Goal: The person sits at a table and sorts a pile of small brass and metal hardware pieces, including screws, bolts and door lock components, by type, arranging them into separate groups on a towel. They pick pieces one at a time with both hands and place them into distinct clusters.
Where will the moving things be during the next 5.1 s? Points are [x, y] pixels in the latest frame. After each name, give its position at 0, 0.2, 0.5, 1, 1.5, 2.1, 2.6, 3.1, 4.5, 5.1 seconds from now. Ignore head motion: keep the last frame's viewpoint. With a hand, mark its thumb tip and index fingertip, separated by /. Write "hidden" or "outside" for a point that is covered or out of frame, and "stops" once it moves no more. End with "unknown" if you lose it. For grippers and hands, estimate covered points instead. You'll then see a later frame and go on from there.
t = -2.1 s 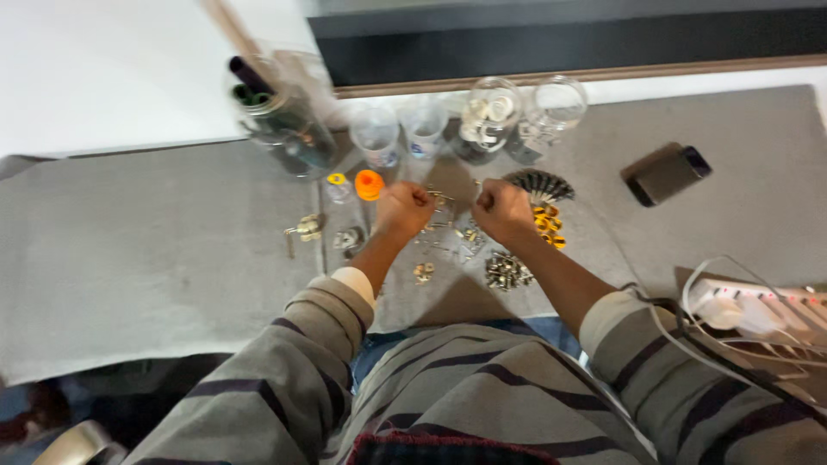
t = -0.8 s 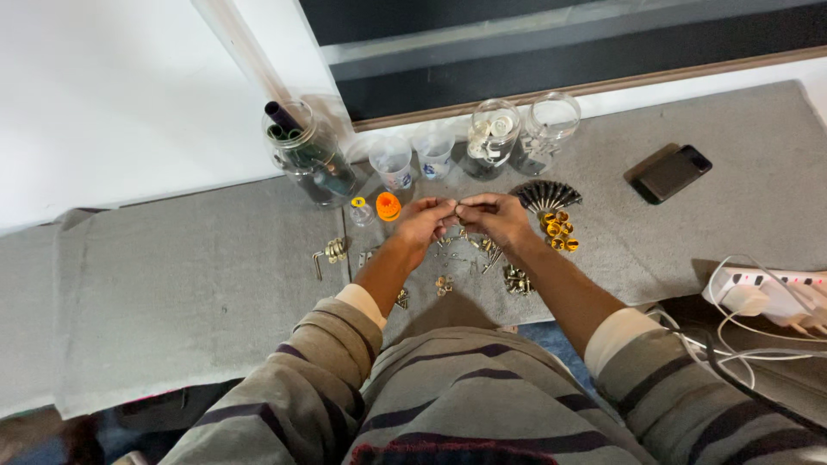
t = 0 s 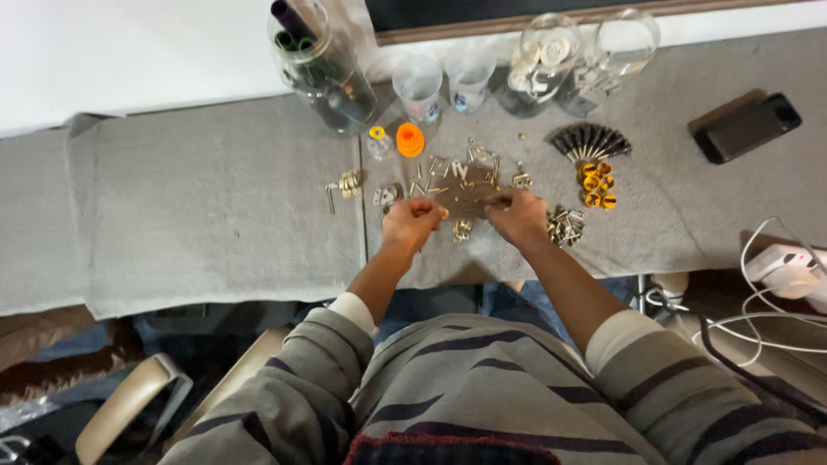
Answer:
left hand: [440, 212]/[439, 215] [449, 213]/[448, 214] [452, 214]/[450, 217] [453, 197]/[451, 203] [446, 196]/[443, 202] [444, 183]/[445, 190] [449, 191]/[449, 196] [463, 197]/[464, 203] [518, 197]/[505, 185] [507, 194]/[508, 192]
right hand: [485, 211]/[489, 203] [500, 207]/[502, 201] [511, 194]/[513, 189] [495, 153]/[488, 146] [483, 151]/[492, 150] [507, 196]/[514, 199] [509, 201]/[513, 199] [511, 193]/[513, 186] [554, 175]/[558, 173] [563, 179]/[566, 175]

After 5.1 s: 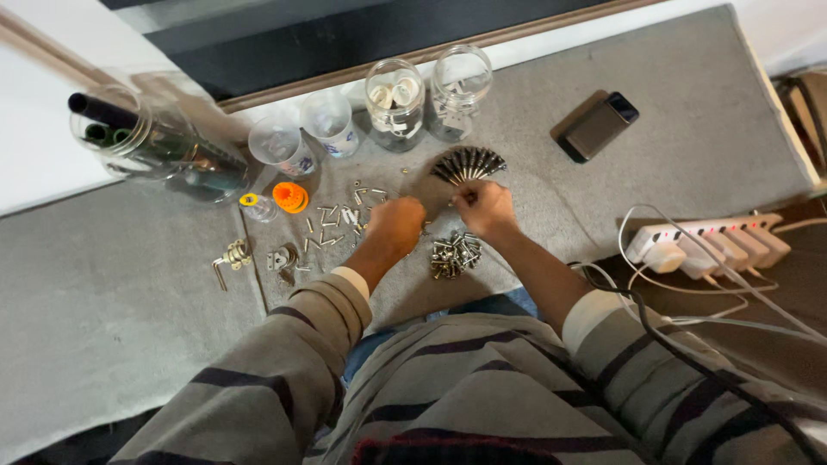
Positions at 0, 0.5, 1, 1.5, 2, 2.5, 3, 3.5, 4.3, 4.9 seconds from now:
small metal screw: [452, 203] [457, 211] [449, 209] [440, 199] [425, 201] [404, 240] hidden hidden hidden hidden
small brass piece: hidden hidden hidden [411, 210] [396, 208] [381, 239] [379, 264] hidden hidden hidden
left hand: [412, 224]/[413, 221] [416, 239]/[411, 224] [410, 252]/[405, 237] [415, 212]/[408, 211] [394, 205]/[382, 203] [381, 246]/[370, 238] [377, 262]/[375, 258] [383, 274]/[391, 261] [366, 268]/[374, 256] [378, 247]/[367, 248]
right hand: [457, 200]/[459, 196] [461, 209]/[468, 207] [455, 205]/[463, 204] [445, 193]/[450, 193] [433, 197]/[438, 195] [407, 246]/[409, 238] [444, 225]/[441, 220] [415, 251]/[404, 244] [400, 237]/[404, 236] [417, 237]/[417, 226]

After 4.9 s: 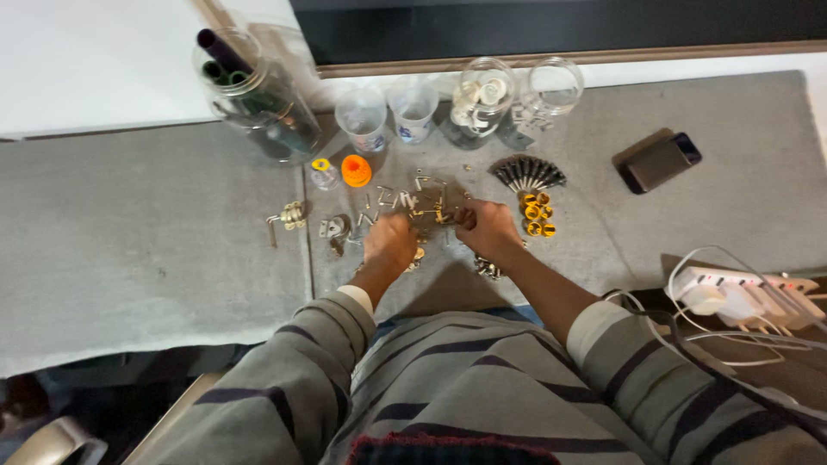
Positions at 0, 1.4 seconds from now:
thin metal screw: [452, 221] [353, 234]
left hand: [416, 232]/[404, 230] [342, 248]/[339, 250]
right hand: [458, 230]/[460, 220] [366, 237]/[364, 231]

